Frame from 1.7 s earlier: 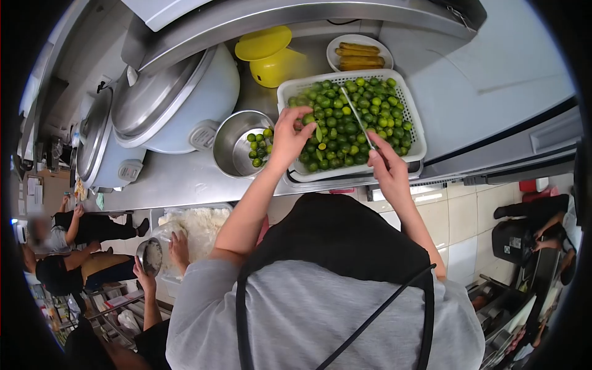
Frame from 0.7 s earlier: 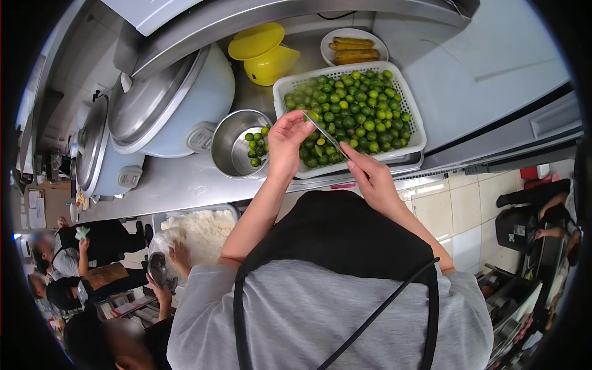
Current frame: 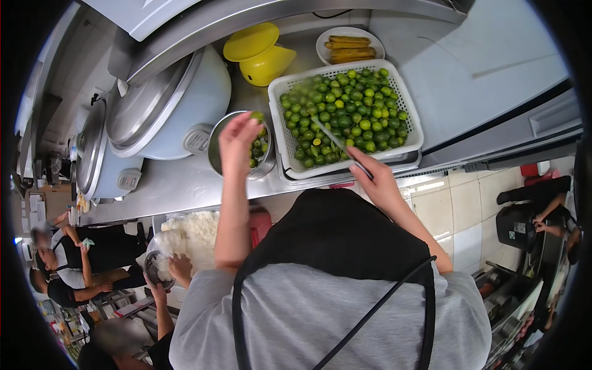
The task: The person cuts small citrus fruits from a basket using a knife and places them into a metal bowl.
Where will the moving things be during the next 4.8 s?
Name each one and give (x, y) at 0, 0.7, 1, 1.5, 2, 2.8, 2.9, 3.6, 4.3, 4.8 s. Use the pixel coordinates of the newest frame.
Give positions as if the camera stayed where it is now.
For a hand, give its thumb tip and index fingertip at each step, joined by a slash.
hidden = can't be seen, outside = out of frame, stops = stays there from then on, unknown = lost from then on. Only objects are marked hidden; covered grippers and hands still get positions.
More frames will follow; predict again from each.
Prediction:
small kitchen knife: (339, 144) (405, 130) (409, 122) (397, 89) (381, 112) (393, 99) (394, 92) (385, 87) (393, 107) (408, 99)
white plastic basket of limes: (345, 117) (346, 113) (348, 115) (343, 111) (338, 114) (341, 129) (343, 126) (351, 119) (352, 105) (345, 101)
round metal bowl: (240, 145) (240, 145) (240, 145) (240, 145) (240, 145) (222, 168) (228, 166) (249, 145) stops
rectangular metal tray: (328, 178) (328, 178) (328, 178) (383, 162) (295, 178) (339, 198) (345, 198) (356, 184) (373, 167) (357, 167)
left hand: (253, 121)/(251, 114) (315, 177)/(309, 169) (320, 183)/(317, 172) (345, 188)/(350, 170) (262, 155)/(246, 139) (193, 173)/(188, 163) (201, 171)/(195, 161) (220, 143)/(211, 134) (329, 154)/(331, 135) (360, 140)/(361, 131)
right hand: (353, 168)/(350, 149) (387, 150)/(388, 146) (393, 143)/(393, 139) (399, 111)/(397, 111) (371, 137)/(379, 133) (395, 115)/(393, 106) (395, 107)/(392, 99) (397, 110)/(396, 97) (401, 129)/(402, 112) (408, 121)/(411, 105)

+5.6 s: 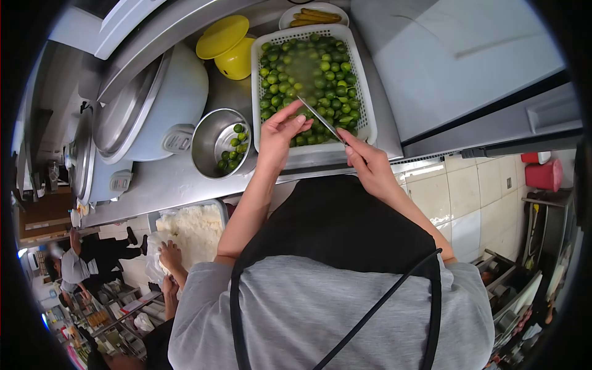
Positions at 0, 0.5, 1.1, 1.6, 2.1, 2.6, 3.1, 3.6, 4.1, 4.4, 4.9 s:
small kitchen knife: (325, 122) (323, 116) (320, 117) (343, 120) (347, 107) (354, 109) (328, 119) (325, 120) (322, 121) (332, 117) (322, 121)
small green lime: (306, 112) (319, 124) (313, 117) (229, 123) hidden hidden hidden hidden hidden hidden hidden
small green lime: hidden hidden hidden hidden hidden hidden (298, 109) (316, 116) (311, 117) (318, 118) (319, 121)
left hand: (305, 118)/(303, 101) (321, 132)/(318, 117) (314, 121)/(308, 108) (233, 124)/(225, 115) (306, 119)/(303, 104) (286, 103)/(286, 92) (295, 116)/(295, 100) (312, 118)/(310, 108) (315, 124)/(311, 114) (320, 126)/(316, 114) (313, 121)/(313, 114)
right hand: (349, 151)/(343, 133) (343, 143)/(337, 127) (344, 143)/(338, 127) (358, 145)/(354, 125) (362, 141)/(360, 120) (368, 143)/(366, 122) (350, 149)/(343, 131) (349, 148)/(342, 130) (346, 150)/(339, 132) (350, 144)/(344, 127) (345, 146)/(338, 128)

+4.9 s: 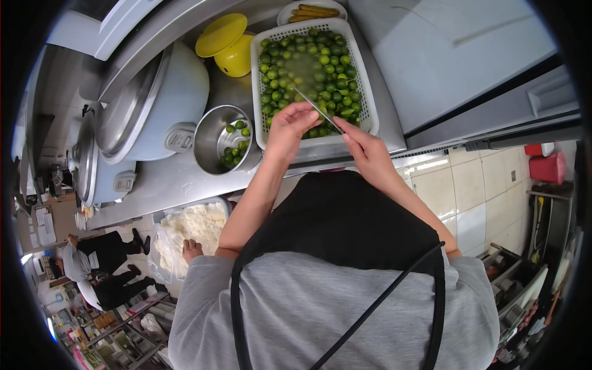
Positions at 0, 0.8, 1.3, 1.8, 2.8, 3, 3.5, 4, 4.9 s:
small kitchen knife: (322, 112) (344, 107) (342, 105) (334, 111) (326, 116) (325, 108) (340, 113) (335, 107) (326, 113)
small green lime: hidden hidden hidden (313, 101) (300, 95) (315, 106) (232, 123) hidden hidden
small green lime: hidden hidden hidden hidden hidden hidden hidden (295, 120) (301, 95)
left hand: (313, 112)/(313, 106) (319, 121)/(317, 112) (332, 118)/(331, 110) (310, 107)/(312, 93) (301, 101)/(296, 90) (315, 110)/(312, 99) (237, 124)/(229, 114) (303, 126)/(296, 118) (295, 98)/(298, 88)
right hand: (347, 137)/(339, 119) (364, 137)/(359, 121) (362, 134)/(358, 118) (357, 140)/(350, 123) (350, 142)/(342, 126) (349, 132)/(341, 116) (359, 138)/(353, 124) (356, 134)/(350, 117) (349, 140)/(342, 121)

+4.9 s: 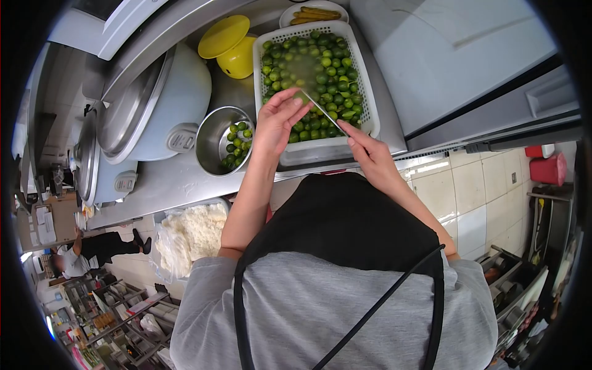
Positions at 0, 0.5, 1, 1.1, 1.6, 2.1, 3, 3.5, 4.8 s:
small green lime: (303, 97) (319, 105) (319, 107) (306, 101) hidden hidden hidden hidden hidden
small green lime: hidden hidden hidden hidden hidden (310, 100) (303, 96) (293, 99) hidden
left hand: (297, 100)/(300, 90) (315, 111)/(312, 99) (316, 110)/(315, 100) (297, 104)/(299, 95) (299, 123)/(303, 110) (313, 108)/(311, 95) (304, 101)/(299, 89) (286, 103)/(286, 94) (308, 104)/(308, 94)

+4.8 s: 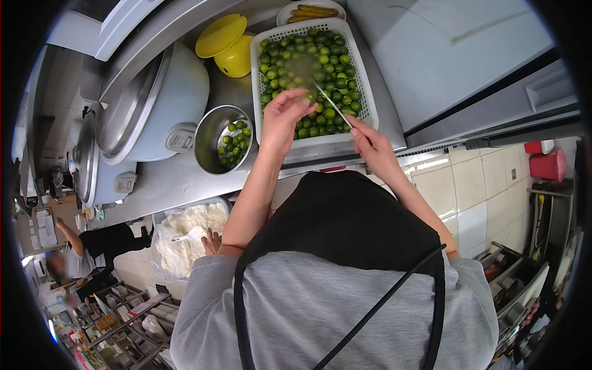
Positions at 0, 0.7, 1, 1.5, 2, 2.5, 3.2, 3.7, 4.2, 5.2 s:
small kitchen knife: (336, 108) (330, 105) (327, 117) (340, 92) (340, 102) (326, 106) (328, 106) (329, 112) (325, 106) (346, 101)
small green lime: (311, 97) (319, 101) (292, 94) hidden hidden hidden hidden hidden hidden hidden
small yellow-green lime: hidden hidden hidden hidden (316, 101) (311, 98) (311, 97) (304, 96) (316, 104) hidden
left hand: (306, 101)/(306, 91) (321, 106)/(316, 95) (280, 97)/(284, 91) (323, 116)/(322, 106) (316, 109)/(316, 92) (309, 100)/(308, 93) (312, 101)/(309, 91) (306, 99)/(302, 88) (313, 105)/(314, 97) (318, 118)/(322, 111)
right hand: (353, 132)/(347, 119) (352, 131)/(344, 114) (349, 136)/(341, 119) (357, 115)/(353, 96) (356, 123)/(354, 110) (349, 130)/(341, 114) (352, 131)/(344, 116) (352, 136)/(345, 119) (347, 129)/(340, 113) (356, 123)/(353, 98)

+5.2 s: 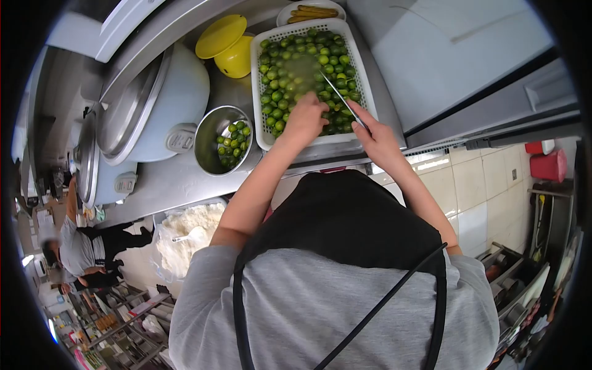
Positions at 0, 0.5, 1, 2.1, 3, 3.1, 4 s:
small kitchen knife: (345, 102) (331, 104) (332, 95) (335, 87) (323, 105) (329, 102) (318, 114)
small green lime: hidden (310, 97) (336, 116) (243, 116) hidden hidden hidden
small green lime: hidden hidden hidden hidden (306, 98) (305, 96) (271, 95)
left hand: (318, 118)/(322, 111) (303, 104)/(305, 91) (336, 124)/(333, 107) (250, 120)/(248, 106) (299, 102)/(299, 90) (301, 100)/(302, 87) (264, 99)/(264, 90)
right hand: (356, 123)/(352, 98) (350, 130)/(343, 110) (350, 121)/(343, 104) (352, 116)/(346, 91) (342, 126)/(332, 110) (347, 123)/(339, 111) (342, 136)/(335, 119)

